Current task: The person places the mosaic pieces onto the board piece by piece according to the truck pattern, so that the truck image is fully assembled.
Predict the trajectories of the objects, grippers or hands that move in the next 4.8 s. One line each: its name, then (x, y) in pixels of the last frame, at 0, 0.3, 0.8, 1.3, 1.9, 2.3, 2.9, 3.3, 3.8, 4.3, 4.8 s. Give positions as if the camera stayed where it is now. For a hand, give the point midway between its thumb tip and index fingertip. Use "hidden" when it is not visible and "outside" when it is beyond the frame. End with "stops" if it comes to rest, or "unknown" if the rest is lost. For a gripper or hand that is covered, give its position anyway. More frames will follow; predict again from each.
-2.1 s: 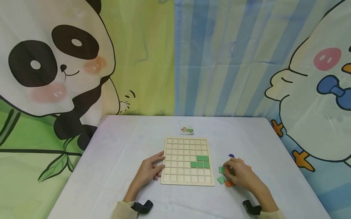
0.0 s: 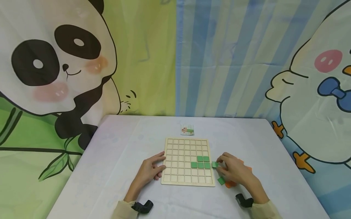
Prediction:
green square tile: (215, 165) (209, 163) (202, 162) (200, 162) (198, 159) (195, 159) stops
right hand: (216, 167) (210, 165) (203, 165) (201, 164) (198, 161) (196, 160) (194, 161) (198, 159) (214, 159) (227, 167) (233, 174)

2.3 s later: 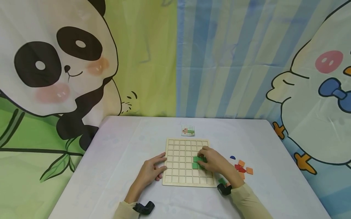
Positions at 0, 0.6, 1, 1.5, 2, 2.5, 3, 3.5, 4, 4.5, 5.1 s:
green square tile: (235, 174) (235, 174) (235, 174) (235, 174) (235, 174) (235, 174) (235, 174) (235, 174) (235, 173) (233, 170) (221, 168)
right hand: (197, 161) (195, 161) (199, 160) (215, 159) (228, 168) (234, 175) (236, 177) (235, 178) (236, 178) (234, 174) (222, 170)

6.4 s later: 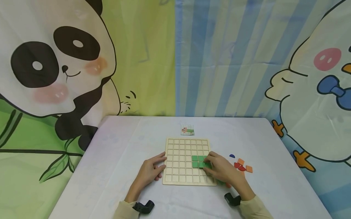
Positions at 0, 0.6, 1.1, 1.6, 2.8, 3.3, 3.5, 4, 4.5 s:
green square tile: (202, 165) (194, 164) (191, 164) stops
right hand: (203, 168) (194, 167) (191, 166) (189, 167) (208, 167) (220, 175) (220, 180) stops

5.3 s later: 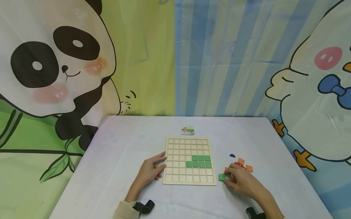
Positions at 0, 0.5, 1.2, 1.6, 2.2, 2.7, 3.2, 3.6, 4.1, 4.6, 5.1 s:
green square tile: (222, 177) (216, 171) (205, 164) (201, 161) (196, 158) (192, 158) (190, 158) stops
right hand: (223, 181) (216, 174) (205, 167) (201, 164) (195, 160) (192, 161) (189, 160) (188, 160) (188, 160) (197, 159) (212, 156)

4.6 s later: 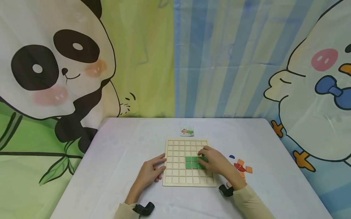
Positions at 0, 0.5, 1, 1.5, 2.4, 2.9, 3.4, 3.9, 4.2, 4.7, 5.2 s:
orange square tile: (241, 162) hidden hidden hidden (241, 162) (241, 161) (239, 160) (229, 160) (222, 161) (209, 162) (202, 163)
right hand: (197, 160) (212, 157) (225, 158) (236, 162) (241, 165) (242, 166) (240, 164) (229, 163) (221, 163) (209, 164) (201, 166)

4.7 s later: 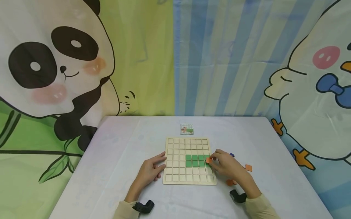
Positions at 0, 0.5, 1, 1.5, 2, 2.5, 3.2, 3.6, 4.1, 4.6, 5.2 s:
orange square tile: (209, 161) (202, 162) (194, 163) (186, 164) (182, 163) stops
right hand: (208, 163) (201, 164) (192, 166) (185, 166) (181, 166) (181, 166) (189, 166) (204, 166) (221, 168) (227, 173) (228, 173)

